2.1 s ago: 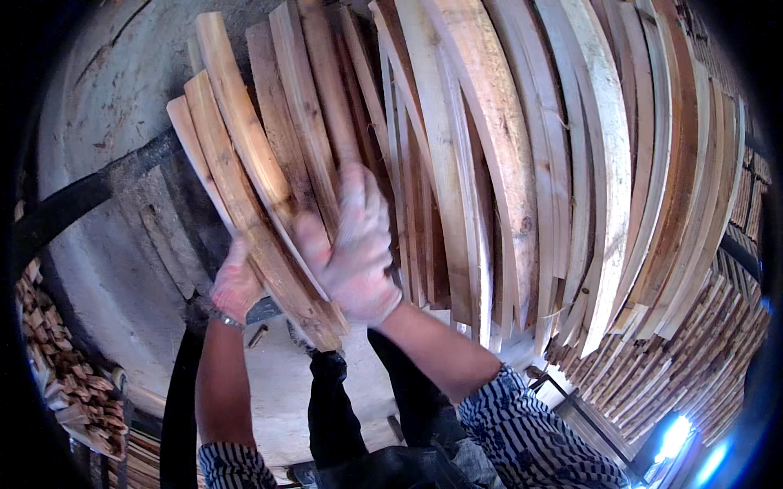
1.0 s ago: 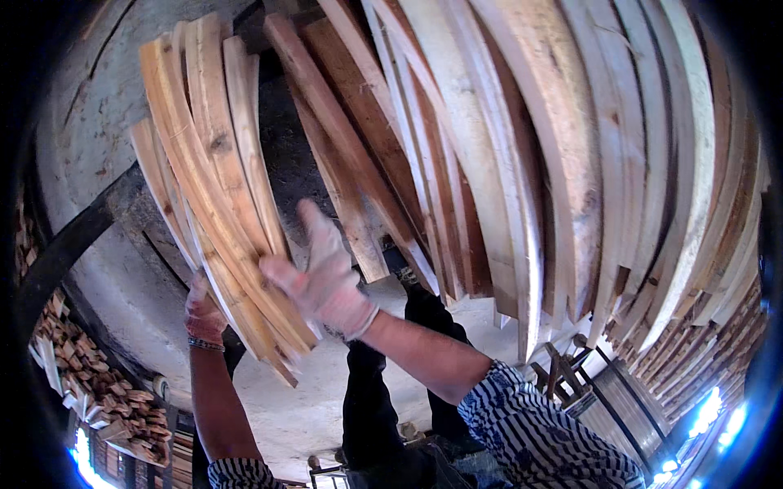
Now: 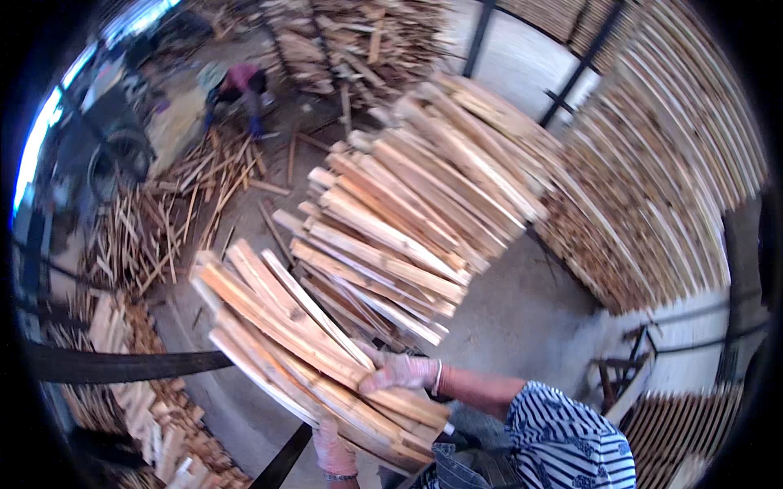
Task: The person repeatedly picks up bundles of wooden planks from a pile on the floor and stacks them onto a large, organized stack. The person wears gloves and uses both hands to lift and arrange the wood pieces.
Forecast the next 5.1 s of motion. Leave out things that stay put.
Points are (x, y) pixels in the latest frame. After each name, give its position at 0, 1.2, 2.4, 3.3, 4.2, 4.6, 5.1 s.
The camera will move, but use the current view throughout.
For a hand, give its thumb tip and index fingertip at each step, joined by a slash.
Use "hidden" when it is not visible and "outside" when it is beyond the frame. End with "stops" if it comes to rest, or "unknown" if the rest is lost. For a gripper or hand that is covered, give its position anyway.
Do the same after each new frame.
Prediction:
bundle of wooden planks: (312, 348) (726, 150) (685, 91) (706, 213) (701, 190) (692, 194) (692, 194)
left hand: (323, 422)/(326, 405) (721, 195)/(694, 158) (683, 67)/(678, 64) (708, 184)/(701, 187) (697, 156)/(691, 160) (682, 158)/(673, 139) (674, 158)/(670, 136)
right hand: (363, 388)/(351, 344) (728, 226)/(728, 197) (696, 83)/(694, 84) (711, 213)/(718, 217) (703, 166)/(695, 170) (700, 185)/(705, 180) (700, 171)/(702, 173)

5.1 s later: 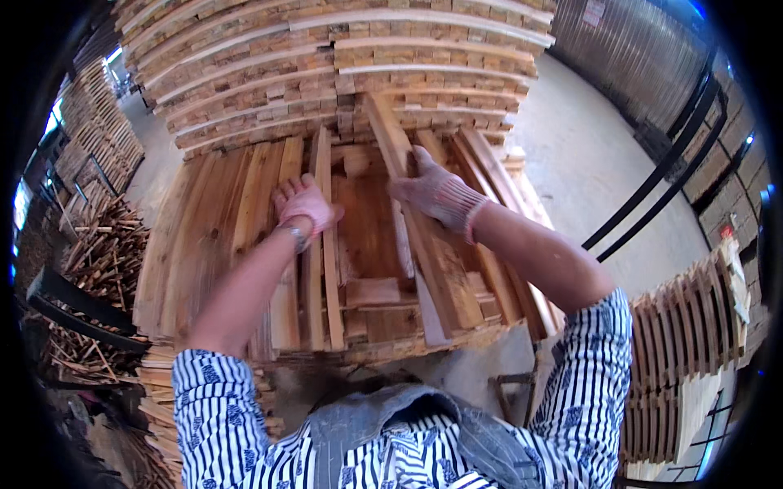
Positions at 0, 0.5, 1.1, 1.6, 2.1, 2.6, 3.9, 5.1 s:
bundle of wooden planks: (410, 238) (397, 222) (371, 235) (420, 220) (379, 231) (493, 230) (498, 226) (441, 239)
left hand: (336, 214)/(309, 180) (339, 207)/(322, 173) (282, 219)/(273, 200) unknown
right hand: (390, 194)/(410, 166) (362, 193)/(380, 180) (313, 211)/(331, 208) (405, 220)/(427, 195) (356, 209)/(378, 183) (499, 208)/(518, 197) (517, 187)/(521, 174) (493, 209)/(500, 199)

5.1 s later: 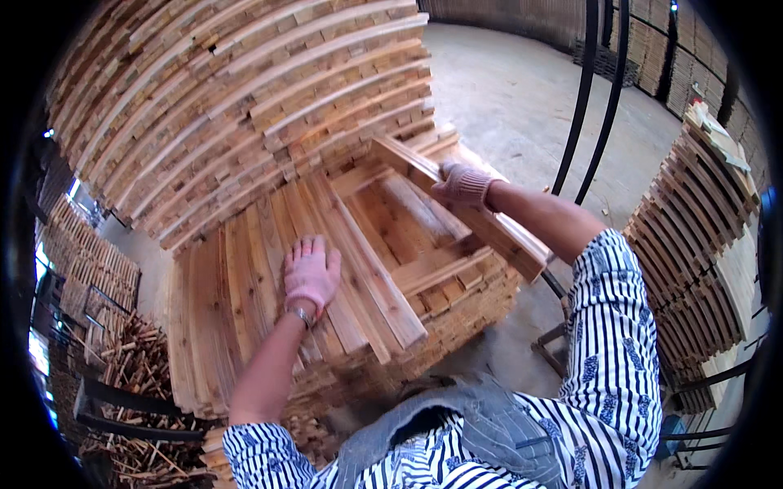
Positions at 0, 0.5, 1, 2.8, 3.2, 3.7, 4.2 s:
bundle of wooden planks: (404, 238) (367, 259) (372, 263) hidden hidden hidden hidden
left hand: (334, 256)/(316, 240) (333, 253)/(318, 236) (336, 256)/(322, 241) outside outside outside outside
right hand: (435, 192)/(441, 180) (354, 215)/(367, 192) (369, 214)/(377, 202) outside outside outside outside

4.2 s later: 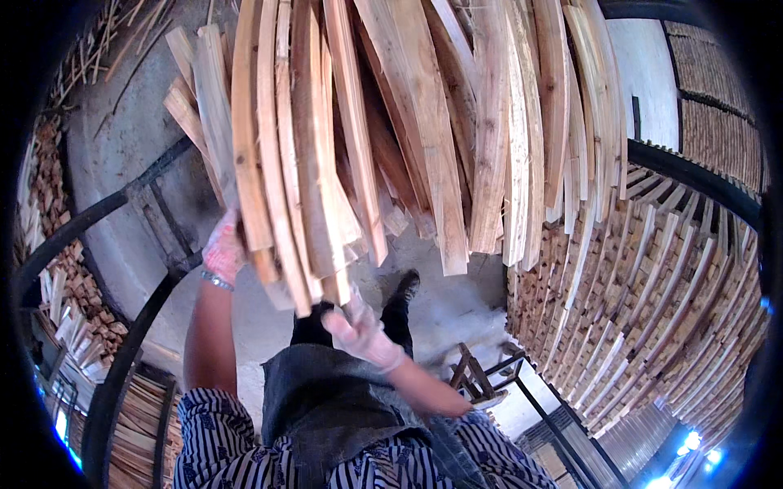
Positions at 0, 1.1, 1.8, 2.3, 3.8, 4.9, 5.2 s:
bundle of wooden planks: (288, 159) (319, 239) (332, 230) (319, 262) (677, 372) (667, 379) (667, 368)
left hand: (236, 199)/(255, 191) (280, 309)/(286, 296) (268, 279)/(270, 273) (265, 340)/(248, 341) (701, 353)/(693, 339) (702, 339)/(691, 327) (705, 347)/(695, 334)
right hand: (353, 296)/(338, 273) (387, 331)/(390, 315) (375, 274)/(367, 243) (344, 336)/(342, 279) (681, 366)/(672, 362) (648, 388)/(649, 382) (656, 372)/(654, 366)

